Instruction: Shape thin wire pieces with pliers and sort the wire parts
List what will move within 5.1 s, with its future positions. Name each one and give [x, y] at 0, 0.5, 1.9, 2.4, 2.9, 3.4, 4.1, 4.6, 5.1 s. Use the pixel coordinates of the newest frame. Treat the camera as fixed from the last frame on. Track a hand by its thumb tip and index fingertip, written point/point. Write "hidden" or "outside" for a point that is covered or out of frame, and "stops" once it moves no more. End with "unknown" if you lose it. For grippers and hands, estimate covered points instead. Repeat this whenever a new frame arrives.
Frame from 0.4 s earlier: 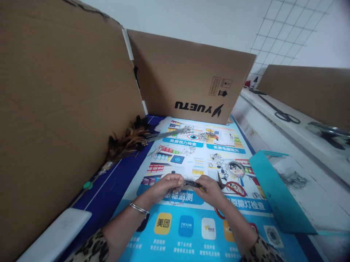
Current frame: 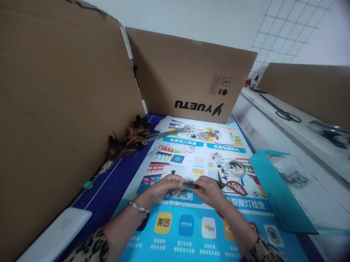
thin silver wire hoop: [178, 190] [178, 189] [180, 185] [181, 183] [182, 182] [183, 182] [184, 187] [185, 185] [185, 184]
left hand: [182, 184]/[182, 187] [183, 184]/[182, 186] [183, 177]/[181, 182] [185, 177]/[182, 183] [186, 184]/[182, 183] [186, 180]/[185, 183] [185, 184]/[183, 184] [184, 183]/[182, 183] [186, 182]/[188, 182]
right hand: [195, 190]/[194, 186] [195, 189]/[194, 188] [201, 185]/[201, 183] [199, 185]/[199, 185] [199, 184]/[200, 185] [199, 184]/[200, 186] [198, 185]/[199, 186] stops

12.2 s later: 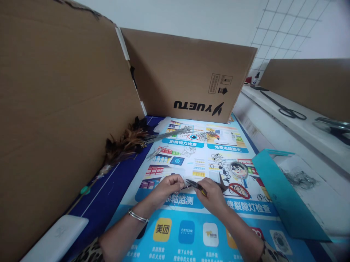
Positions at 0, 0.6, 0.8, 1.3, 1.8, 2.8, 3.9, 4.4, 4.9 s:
yellow-handled pliers: [200, 188] [199, 191] [199, 191] [201, 189] [203, 185] [203, 183] [205, 194] stops
left hand: [184, 184]/[182, 187] [186, 187]/[182, 189] [185, 187]/[182, 189] [185, 182]/[187, 183] [184, 179]/[185, 181] [180, 174]/[182, 179] [184, 180]/[186, 185] stops
right hand: [199, 189]/[197, 187] [198, 193]/[196, 191] [197, 193]/[196, 192] [199, 189]/[199, 191] [201, 186]/[200, 187] [202, 184]/[202, 181] [197, 191]/[194, 194] stops

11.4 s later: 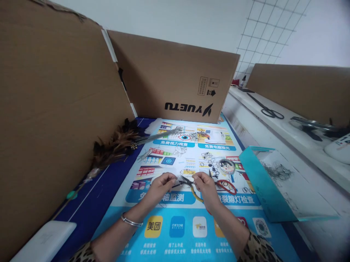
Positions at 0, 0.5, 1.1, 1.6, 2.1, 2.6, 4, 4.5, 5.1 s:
thin silver wire hoop: [185, 178] [186, 178] [186, 177] [193, 179] [197, 176] [196, 175] [188, 183] stops
left hand: [175, 180]/[176, 181] [176, 180]/[178, 176] [175, 180]/[177, 176] [163, 169]/[164, 168] [133, 158]/[134, 155] [138, 159]/[140, 159] [181, 185]/[180, 187] stops
right hand: [197, 176]/[195, 179] [196, 176]/[194, 179] [196, 176]/[194, 179] [199, 174]/[197, 176] [202, 171]/[200, 172] [202, 171]/[200, 172] [195, 177]/[193, 179] stops

